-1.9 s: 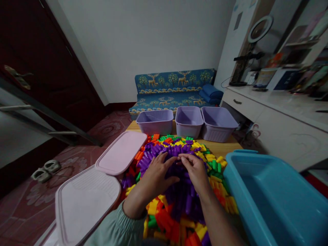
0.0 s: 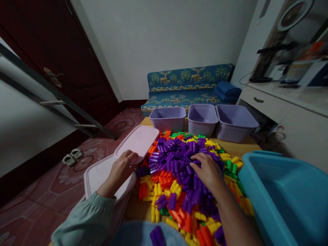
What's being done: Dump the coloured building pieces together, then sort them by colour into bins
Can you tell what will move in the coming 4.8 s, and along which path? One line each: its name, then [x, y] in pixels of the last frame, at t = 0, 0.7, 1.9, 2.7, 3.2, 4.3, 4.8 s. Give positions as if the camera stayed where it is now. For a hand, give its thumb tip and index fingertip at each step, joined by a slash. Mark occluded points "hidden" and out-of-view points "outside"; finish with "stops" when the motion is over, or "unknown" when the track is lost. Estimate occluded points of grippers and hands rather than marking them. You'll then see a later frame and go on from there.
pink ribbed plastic lid: [137, 142] [80, 181] [98, 198] [89, 199] [97, 208] [102, 206] [102, 206]
pale pink plastic lid: [105, 176] [105, 176] [105, 176] [113, 201] [112, 214] hidden hidden
pale pink plastic lid: [116, 215] [116, 215] [116, 215] [126, 182] [118, 213] hidden hidden
left hand: [134, 163]/[137, 159] [98, 194]/[106, 193] [84, 194]/[83, 190] [75, 183]/[78, 181] [92, 187]/[89, 194] [142, 156]/[137, 143] [137, 149]/[131, 147]
right hand: [192, 163]/[190, 160] [192, 162]/[189, 160] [135, 193]/[131, 186] [112, 223]/[113, 208] outside/[95, 240] [154, 172]/[154, 174] [154, 175]/[154, 176]

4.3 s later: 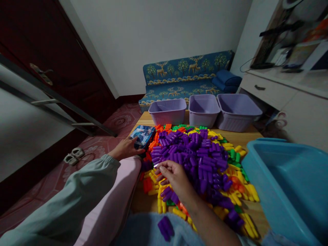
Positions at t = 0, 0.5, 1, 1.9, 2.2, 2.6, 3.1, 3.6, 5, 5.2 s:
blue hinged tin box: [142, 137] [141, 139] [140, 138] [135, 137] [134, 137] [139, 138] [141, 138] [142, 139] [145, 124] [169, 119]
bunch of red building pieces: hidden hidden hidden hidden hidden hidden hidden hidden [159, 135] [181, 134]
left hand: [144, 150]/[138, 138] [139, 144]/[133, 143] [136, 135]/[128, 141] [129, 153]/[137, 139] [128, 152]/[136, 138] [131, 144]/[135, 135] [133, 143]/[139, 136] [134, 143]/[140, 135] [122, 91]/[123, 97] unknown
right hand: [158, 166]/[158, 168] [158, 168]/[158, 170] [160, 170]/[158, 171] [155, 176]/[152, 177] [154, 175]/[151, 175] [155, 178]/[152, 178] [144, 145]/[147, 138] [143, 146]/[147, 142] [160, 145]/[161, 140] [176, 148]/[176, 143]

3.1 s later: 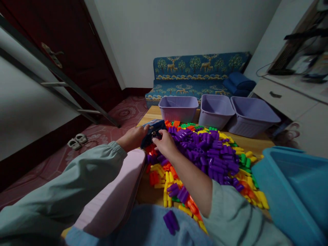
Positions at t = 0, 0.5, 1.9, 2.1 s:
blue hinged tin box: [153, 131] [153, 132] [168, 117] [187, 115]
bunch of red building pieces: hidden hidden [177, 130] [197, 132]
left hand: [142, 135]/[148, 129] [144, 136]/[150, 128] [149, 78]/[149, 85] unknown
right hand: [154, 139]/[157, 132] [151, 140]/[156, 137] [174, 141]/[174, 136] [190, 146]/[190, 140]

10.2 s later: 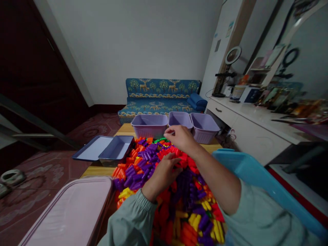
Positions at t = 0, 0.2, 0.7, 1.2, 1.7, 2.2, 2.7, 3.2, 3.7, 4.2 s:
right hand: [166, 135]/[165, 135] [187, 127]/[187, 123] [203, 134]/[199, 134] [201, 133]/[198, 132] [179, 132]/[179, 130] [181, 132]/[179, 130] [182, 134]/[180, 133] [179, 136]/[179, 134] [165, 133]/[162, 129] [165, 159]/[160, 151]

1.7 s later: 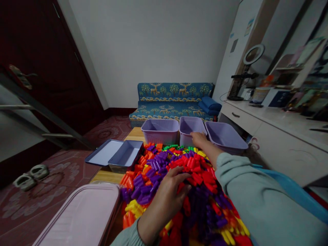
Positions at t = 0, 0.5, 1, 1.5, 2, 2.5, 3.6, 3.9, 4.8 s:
left hand: [188, 186]/[192, 176] [185, 182]/[190, 173] [184, 182]/[189, 174] [185, 181]/[189, 173] [180, 178]/[186, 170] [169, 176]/[176, 170] [168, 131]/[167, 132] [164, 130]/[163, 132] [154, 128]/[155, 128]
right hand: [191, 139]/[190, 137] [194, 140]/[191, 138] [194, 142]/[191, 141] [191, 144]/[191, 141] [176, 141]/[173, 136] [176, 172]/[170, 162] [175, 173]/[174, 171] stops

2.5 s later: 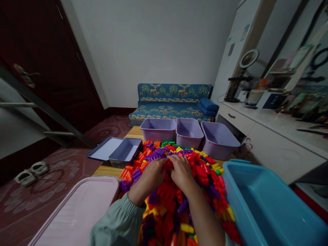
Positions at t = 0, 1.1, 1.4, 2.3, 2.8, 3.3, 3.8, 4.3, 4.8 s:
left hand: [164, 169]/[172, 164] [166, 129]/[165, 131] [162, 128]/[161, 131] [153, 126]/[153, 127] unknown
right hand: [171, 166]/[167, 157] [171, 167]/[170, 166] [170, 167]/[169, 164] [170, 167]/[168, 164] [170, 167]/[168, 164] [169, 167]/[168, 163] [169, 167]/[168, 163] [168, 167]/[168, 163] [169, 168]/[169, 166]

